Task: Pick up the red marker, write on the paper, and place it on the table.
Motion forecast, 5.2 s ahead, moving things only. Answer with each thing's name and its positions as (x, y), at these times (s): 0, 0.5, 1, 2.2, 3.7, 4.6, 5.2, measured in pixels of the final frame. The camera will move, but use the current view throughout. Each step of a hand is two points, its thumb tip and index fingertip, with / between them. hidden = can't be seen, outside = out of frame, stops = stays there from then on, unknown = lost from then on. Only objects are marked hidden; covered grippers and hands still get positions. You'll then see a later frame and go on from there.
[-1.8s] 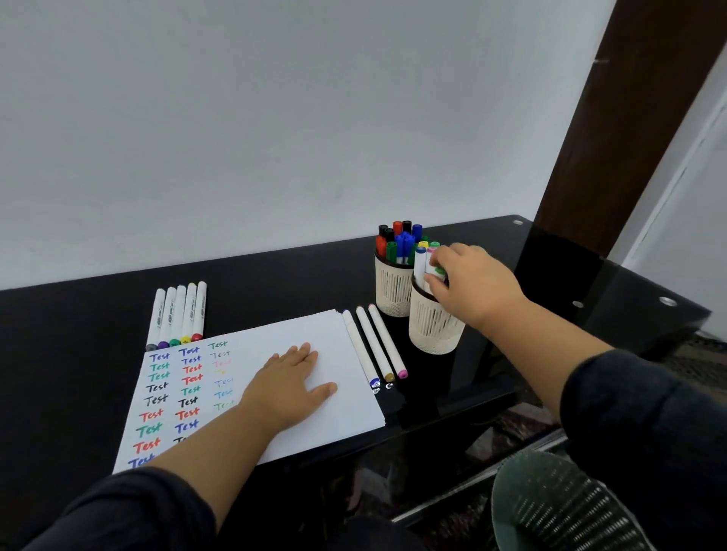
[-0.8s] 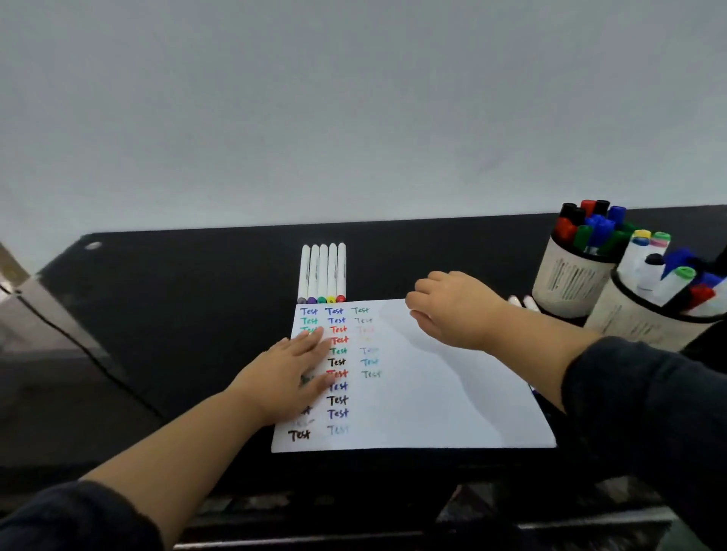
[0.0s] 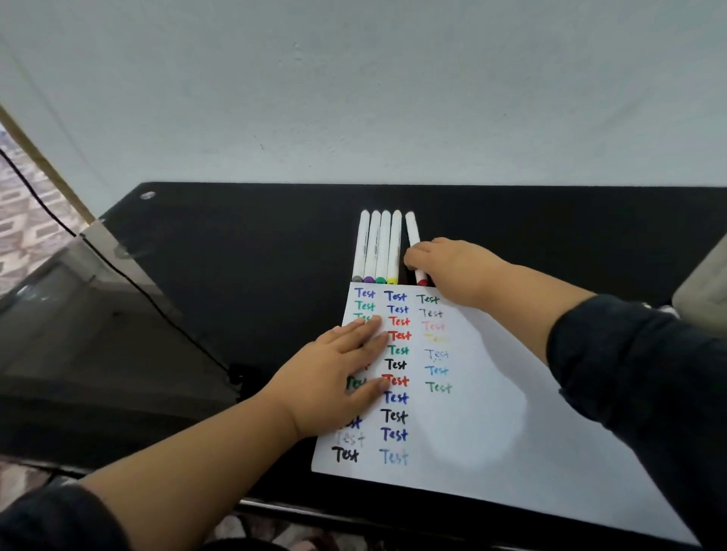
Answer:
white marker with red end: (415, 247) (456, 242) (481, 344) (451, 395) (531, 394) (511, 387) (527, 388)
left hand: (393, 376)/(395, 320) (390, 377)/(392, 323) (388, 377)/(372, 319) (375, 408)/(381, 373) (348, 405)/(365, 378) (377, 397)/(375, 360) (373, 396)/(373, 358)
right hand: (431, 274)/(399, 255) (468, 250)/(463, 238) (506, 341)/(514, 334) (407, 364)/(413, 394) (490, 363)/(515, 394) (452, 371)/(486, 400) (471, 378)/(500, 402)

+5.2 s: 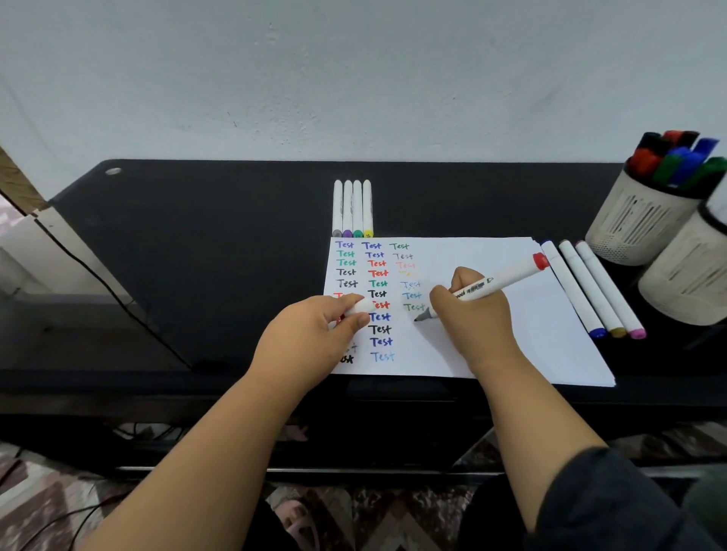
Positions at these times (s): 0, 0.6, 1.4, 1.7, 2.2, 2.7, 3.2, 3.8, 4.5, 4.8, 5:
white marker with red end: (483, 289) (485, 289) (493, 285) (471, 289) (453, 293) (449, 285) (419, 294) (544, 267) (558, 275) stops
left hand: (364, 305)/(359, 283) (372, 308)/(367, 285) (384, 317)/(391, 296) (396, 324)/(407, 302) (387, 315)/(388, 293) (385, 301)/(391, 282) (361, 288)/(368, 264) (378, 315)/(360, 276) stops
right hand: (440, 291)/(463, 298) (445, 293)/(468, 299) (434, 271)/(465, 294) (410, 279)/(443, 301) (411, 274)/(443, 296) (410, 261)/(431, 287) (424, 299)/(422, 284) (559, 281)/(554, 254) (571, 292)/(563, 273) (577, 291)/(568, 273) (576, 288)/(573, 270)

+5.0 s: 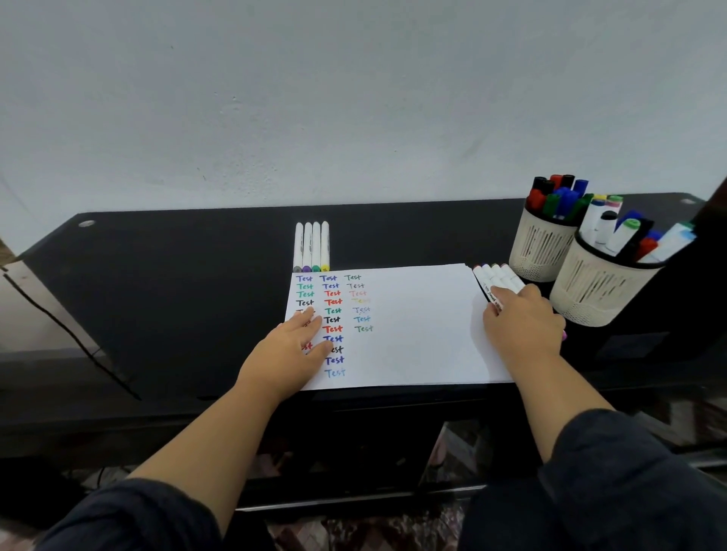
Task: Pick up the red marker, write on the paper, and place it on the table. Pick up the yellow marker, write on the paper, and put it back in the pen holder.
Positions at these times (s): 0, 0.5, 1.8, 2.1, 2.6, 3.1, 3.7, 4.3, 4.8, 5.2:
white marker with yellow end: (325, 245) (325, 245) (338, 239) (367, 241) (367, 307) (380, 308) (379, 308) (412, 286) (427, 295) (409, 302)
left hand: (330, 336)/(320, 308) (330, 334)/(314, 305) (330, 329)/(317, 296) (329, 332)/(315, 298) (328, 332)/(318, 302) (333, 328)/(329, 301) (339, 350)/(343, 363) (320, 352)/(319, 373) (316, 326)/(312, 307) (320, 327)/(315, 309)
right hand: (496, 303)/(496, 288) (438, 280)/(444, 281) (347, 249)/(335, 239) (377, 246)/(381, 241) (403, 292)/(398, 292) (355, 291)/(350, 307) (354, 299)/(358, 316) (385, 280)/(401, 293) (378, 292)/(393, 301) (373, 304)/(391, 315)

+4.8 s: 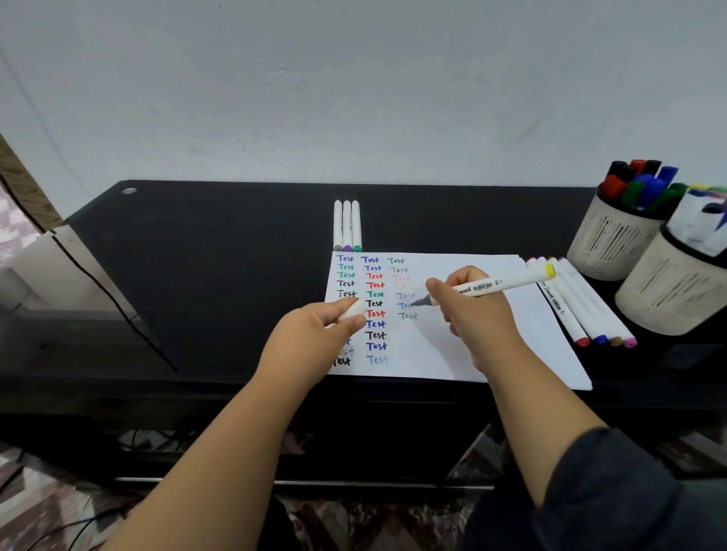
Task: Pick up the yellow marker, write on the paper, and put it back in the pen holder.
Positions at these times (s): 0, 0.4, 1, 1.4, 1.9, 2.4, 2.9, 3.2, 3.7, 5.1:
white marker with yellow end: (485, 286) (462, 293) (458, 295) (463, 297) (467, 295) (470, 293) (478, 287) (450, 294) (443, 301) (710, 231)
left hand: (362, 311)/(357, 290) (364, 313)/(359, 292) (361, 313)/(358, 293) (362, 314)/(357, 295) (361, 314)/(357, 294) (360, 314)/(360, 295) (380, 332)/(382, 302) (388, 335)/(392, 305) (384, 332)/(388, 309) (541, 261)/(521, 243)
right hand: (428, 279)/(445, 290) (420, 292)/(441, 306) (421, 300)/(444, 310) (427, 297)/(447, 307) (436, 303)/(454, 309) (438, 300)/(458, 308) (418, 282)/(447, 298) (392, 291)/(422, 308) (410, 280)/(441, 302) (687, 227)/(685, 197)

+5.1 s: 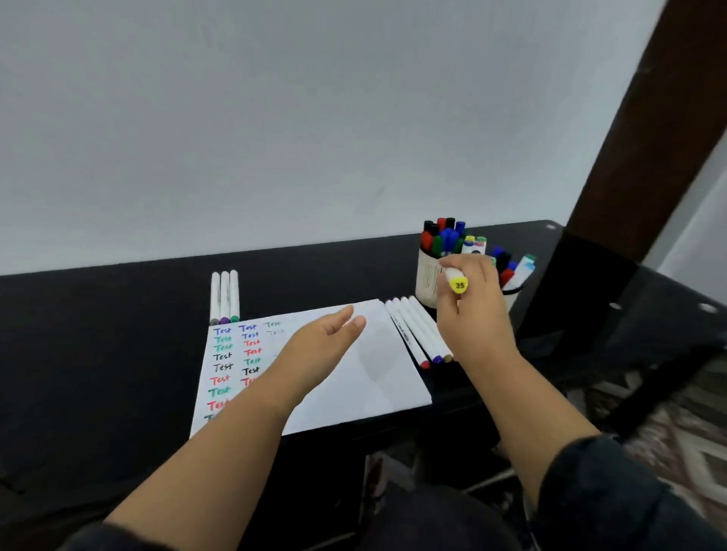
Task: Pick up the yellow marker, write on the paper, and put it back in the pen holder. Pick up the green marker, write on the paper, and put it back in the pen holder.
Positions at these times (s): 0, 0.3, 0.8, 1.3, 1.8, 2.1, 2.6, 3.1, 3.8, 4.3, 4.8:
white marker with yellow end: (454, 278) (500, 273) (489, 251) (487, 256) (481, 267) stops
white marker with green end: (234, 296) (234, 296) (234, 296) (234, 296) (234, 296) (234, 296) (234, 296) (234, 296) (255, 289) (276, 310) (295, 355)
left hand: (364, 313)/(357, 298) (384, 348)/(365, 322) (381, 353)/(365, 325) (380, 352)/(365, 325) (381, 355)/(364, 328) (373, 354)/(360, 329) (292, 372)/(287, 344) (240, 367)/(240, 337) (240, 369)/(239, 337) (240, 367)/(217, 320) (250, 388)/(252, 366)
right hand: (446, 276)/(442, 255) (485, 269)/(482, 260) (472, 264)/(481, 265) (477, 263)/(490, 225) (474, 270)/(479, 242) (470, 276)/(478, 261) (355, 296)/(363, 295) (272, 305)/(271, 296) (263, 302)/(243, 293) (279, 310)/(284, 298) (311, 332)/(297, 336)

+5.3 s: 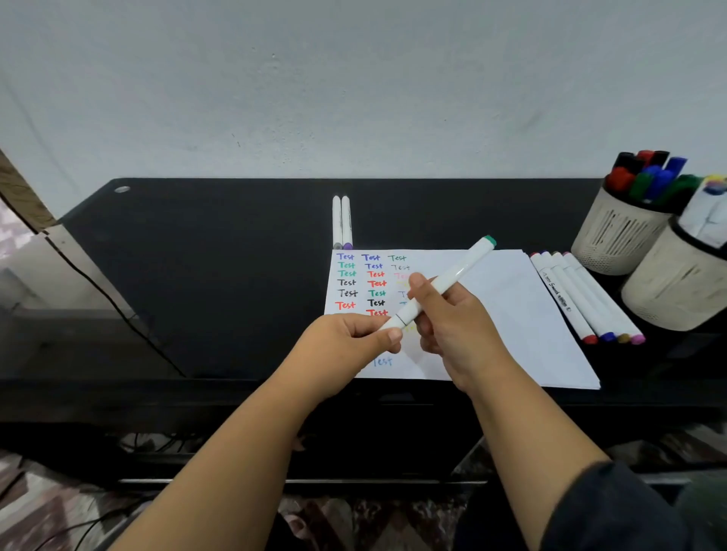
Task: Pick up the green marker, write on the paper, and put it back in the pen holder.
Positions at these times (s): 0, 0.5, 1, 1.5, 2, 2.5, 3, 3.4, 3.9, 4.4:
white marker with green end: (437, 287) (440, 290) (442, 290) (444, 292) (431, 294) (425, 294) (461, 283) (489, 302) (472, 306) (478, 306)
left hand: (397, 328)/(402, 345) (391, 328)/(399, 350) (392, 324)/(399, 349) (394, 324)/(401, 350) (386, 331)/(395, 348) (381, 334)/(385, 356) (370, 324)/(369, 309) (370, 304)/(364, 288) (366, 307)/(360, 291) (369, 310)/(364, 295)
right hand: (411, 272)/(405, 291) (408, 277)/(409, 294) (413, 275)/(411, 294) (418, 276)/(414, 296) (408, 281)/(402, 298) (403, 285)/(398, 301) (433, 268)/(425, 288) (438, 298)/(457, 311) (430, 303)/(455, 317) (439, 309)/(464, 317)

